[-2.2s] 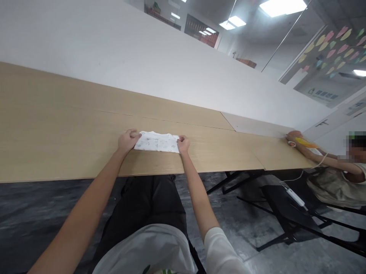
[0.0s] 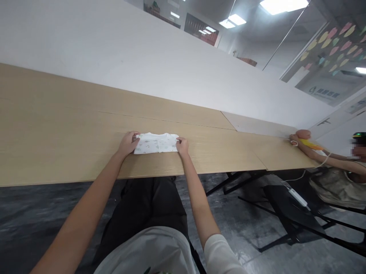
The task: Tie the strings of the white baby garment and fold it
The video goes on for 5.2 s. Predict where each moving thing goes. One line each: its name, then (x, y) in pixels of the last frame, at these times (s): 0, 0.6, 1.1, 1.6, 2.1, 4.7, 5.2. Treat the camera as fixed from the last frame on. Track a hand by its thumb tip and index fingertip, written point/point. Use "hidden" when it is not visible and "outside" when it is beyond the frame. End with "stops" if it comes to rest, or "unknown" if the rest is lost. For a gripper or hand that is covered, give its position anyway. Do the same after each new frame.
right hand: (178, 143)/(174, 140) (183, 142)/(179, 140) (186, 143)/(183, 140) (184, 143)/(180, 141) (184, 143)/(179, 141) unknown

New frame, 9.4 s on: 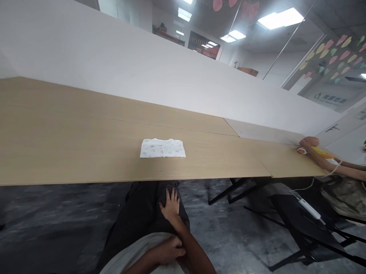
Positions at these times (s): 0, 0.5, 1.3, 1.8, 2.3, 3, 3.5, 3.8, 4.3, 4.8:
white patterned baby garment: (162, 148) (162, 148) (162, 148) (162, 148) (163, 147) (164, 157) (161, 164) (159, 158) (160, 158) (163, 151)
left hand: (185, 256)/(182, 259) (183, 255)/(180, 259) (189, 261)/(183, 267) (144, 138)/(145, 138) (151, 137)/(149, 137) (150, 137)/(143, 133) (129, 144)/(122, 147) (125, 141)/(120, 141) (156, 149)/(157, 146) (161, 146)/(160, 141)
right hand: (161, 204)/(167, 189) (161, 204)/(167, 189) (160, 204)/(159, 194) (182, 140)/(180, 138) (182, 142)/(181, 144) (188, 133)/(189, 135) (193, 153)/(195, 151) (199, 143)/(199, 143) (171, 146)/(173, 145) (173, 144)/(174, 141)

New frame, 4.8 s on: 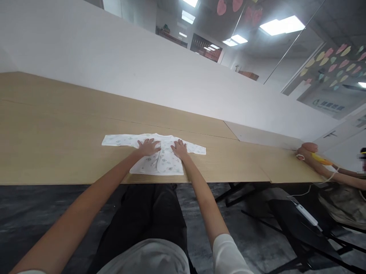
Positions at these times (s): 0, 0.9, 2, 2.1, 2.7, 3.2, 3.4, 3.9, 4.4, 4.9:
left hand: (160, 147)/(159, 143) (161, 142)/(162, 143) (162, 142)/(165, 142) (161, 144)/(164, 145) (160, 149)/(160, 151) (161, 149)/(159, 151) (162, 147)/(160, 150) (163, 146)/(163, 148) (159, 155)/(158, 158) (160, 156)/(158, 159)
right hand: (172, 146)/(173, 143) (165, 143)/(161, 142) (166, 141)/(165, 137) (167, 141)/(166, 138) (163, 150)/(163, 150) (164, 149)/(163, 150) (164, 148)/(162, 148) (163, 147)/(163, 150) (163, 149)/(165, 153) (160, 160)/(162, 160)

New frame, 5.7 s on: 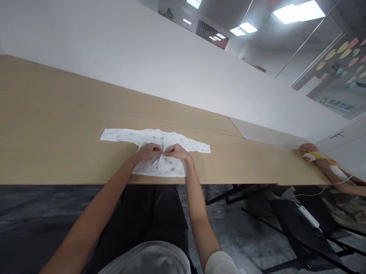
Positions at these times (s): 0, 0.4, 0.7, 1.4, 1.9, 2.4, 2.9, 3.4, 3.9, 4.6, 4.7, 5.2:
left hand: (163, 153)/(160, 155) (162, 151)/(161, 153) (164, 151)/(163, 153) (158, 146)/(161, 147) (162, 139)/(165, 138) (163, 138)/(166, 138) (163, 137)/(165, 137) (163, 136)/(166, 137) (163, 135)/(165, 136) (160, 139)/(161, 141) (159, 140)/(158, 142) (162, 139)/(162, 147)
right hand: (163, 156)/(164, 157) (162, 154)/(165, 155) (164, 152)/(167, 154) (168, 140)/(170, 145) (166, 139)/(163, 137) (168, 138)/(165, 137) (168, 137)/(167, 132) (166, 138)/(168, 129) (166, 138)/(168, 130) (168, 139)/(164, 138) (167, 138)/(164, 138) (165, 147)/(164, 146)

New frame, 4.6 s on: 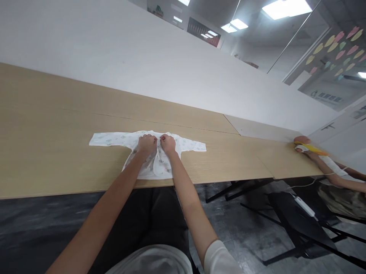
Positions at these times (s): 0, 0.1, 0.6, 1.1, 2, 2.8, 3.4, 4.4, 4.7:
left hand: (154, 141)/(156, 142) (154, 141)/(154, 144) (157, 141)/(157, 148) (158, 146)/(161, 147) (158, 145)/(160, 144) (156, 147)/(159, 144) (156, 147)/(161, 145) (157, 152)/(159, 152) (156, 152)/(157, 152)
right hand: (163, 140)/(159, 139) (162, 139)/(159, 140) (160, 148)/(160, 147) (163, 148)/(161, 143) (161, 147)/(159, 143) (162, 147)/(161, 143) (159, 146)/(160, 150) (161, 149)/(162, 151) (160, 150)/(162, 151)

